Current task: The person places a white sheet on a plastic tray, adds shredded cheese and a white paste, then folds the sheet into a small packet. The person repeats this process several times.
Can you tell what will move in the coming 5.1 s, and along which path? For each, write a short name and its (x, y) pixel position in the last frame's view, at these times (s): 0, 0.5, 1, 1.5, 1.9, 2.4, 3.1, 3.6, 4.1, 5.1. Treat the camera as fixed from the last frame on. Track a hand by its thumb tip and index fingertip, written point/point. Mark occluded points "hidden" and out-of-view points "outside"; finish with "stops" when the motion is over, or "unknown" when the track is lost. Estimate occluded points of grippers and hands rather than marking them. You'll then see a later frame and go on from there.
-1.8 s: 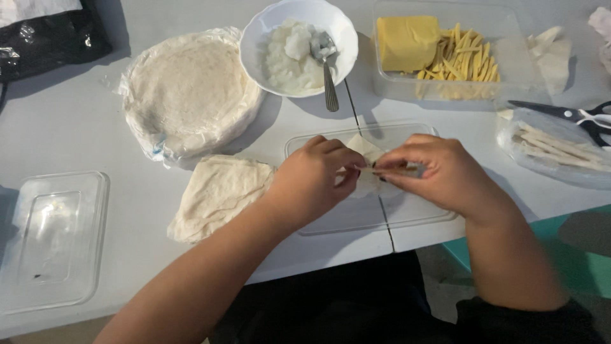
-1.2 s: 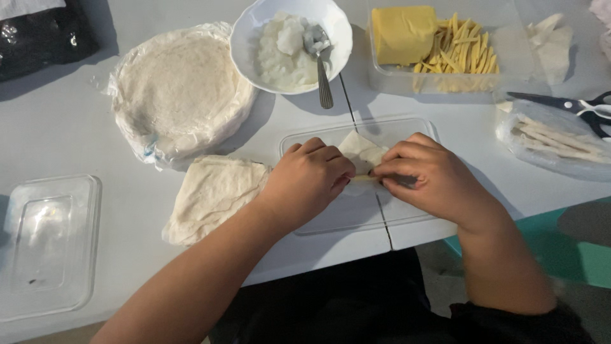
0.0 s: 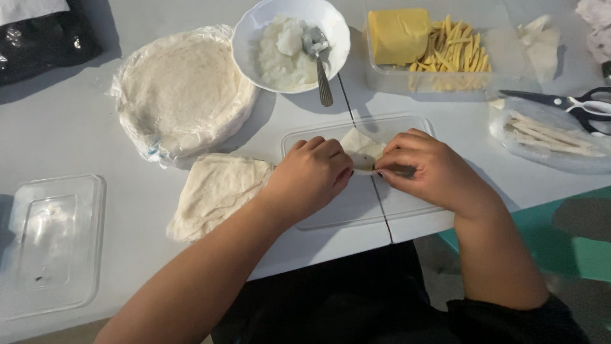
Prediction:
small white wrapper sheet: (363, 156) (361, 160) (362, 162) (359, 164) (354, 164) (349, 166) (356, 161) (354, 159) stops
left hand: (348, 174)/(345, 170) (348, 173)/(346, 166) (347, 176)/(347, 170) (345, 173)/(345, 153) (342, 174)/(344, 151) (330, 173)/(336, 155) (350, 185)/(350, 176) (343, 182)/(343, 178) (345, 194)/(343, 184) (336, 189)/(339, 184)
right hand: (382, 179)/(381, 169) (382, 174)/(379, 164) (382, 172)/(379, 164) (383, 172)/(380, 161) (375, 184)/(372, 173) (372, 186)/(367, 177) (374, 185)/(367, 174) (372, 187)/(369, 176) (369, 191)/(367, 180) (370, 186)/(365, 176)

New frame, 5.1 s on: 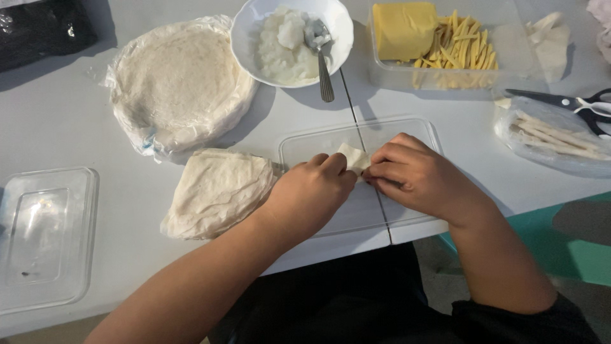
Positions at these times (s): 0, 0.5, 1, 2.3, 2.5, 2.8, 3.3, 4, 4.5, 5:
left hand: (339, 189)/(341, 183) (340, 185)/(341, 182) (336, 187)/(333, 187) (346, 184)/(341, 179) (345, 181)/(341, 176) (341, 179)/(340, 176) (342, 181)/(342, 168) (346, 194)/(345, 177) (343, 190)/(342, 177) (345, 191)/(345, 170)
right hand: (373, 186)/(369, 176) (373, 183)/(368, 173) (376, 182)/(369, 172) (372, 179)/(368, 169) (370, 178)/(365, 166) (371, 176)/(368, 168) (375, 173)/(364, 164) (372, 44)/(346, 33) (352, 54)/(328, 14) (347, 71)/(323, 34)

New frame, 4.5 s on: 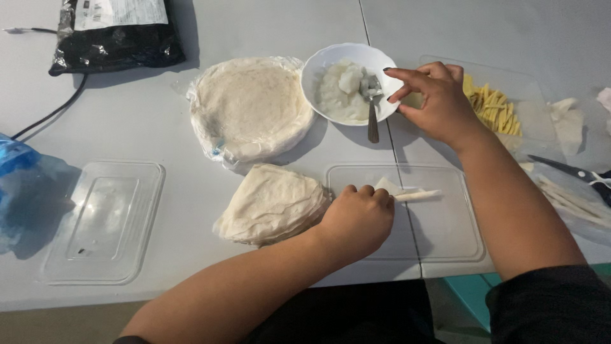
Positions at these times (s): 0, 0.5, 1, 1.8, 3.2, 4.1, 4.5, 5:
small white wrapper sheet: (395, 194) (397, 193) (396, 193) (393, 189) (384, 188) (392, 181) stops
left hand: (378, 220)/(378, 208) (380, 221)/(381, 203) (381, 221)/(378, 210) (377, 227)/(388, 193) (381, 222)/(376, 207) (379, 233)/(387, 183) stops
right hand: (399, 108)/(385, 75) (394, 120)/(380, 89) (397, 126)/(382, 89) (418, 163)/(396, 118) (404, 186)/(387, 159) (427, 188)/(408, 135) (425, 183)/(405, 132) (421, 194)/(424, 134)

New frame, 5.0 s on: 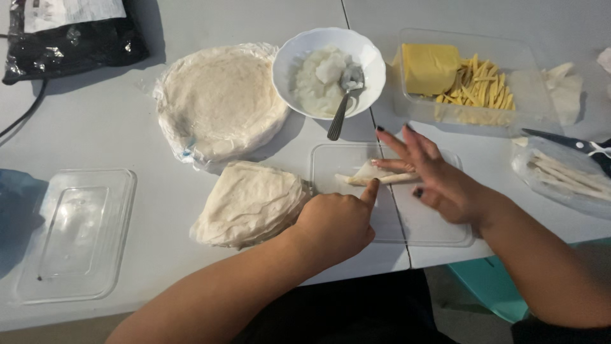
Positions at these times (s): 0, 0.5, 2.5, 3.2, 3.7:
left hand: (365, 231)/(370, 178) (377, 239)/(376, 200) (350, 194)/(347, 167) (373, 230)/(376, 183) (375, 229)/(380, 179)
right hand: (409, 191)/(408, 127) (382, 220)/(366, 172) unknown

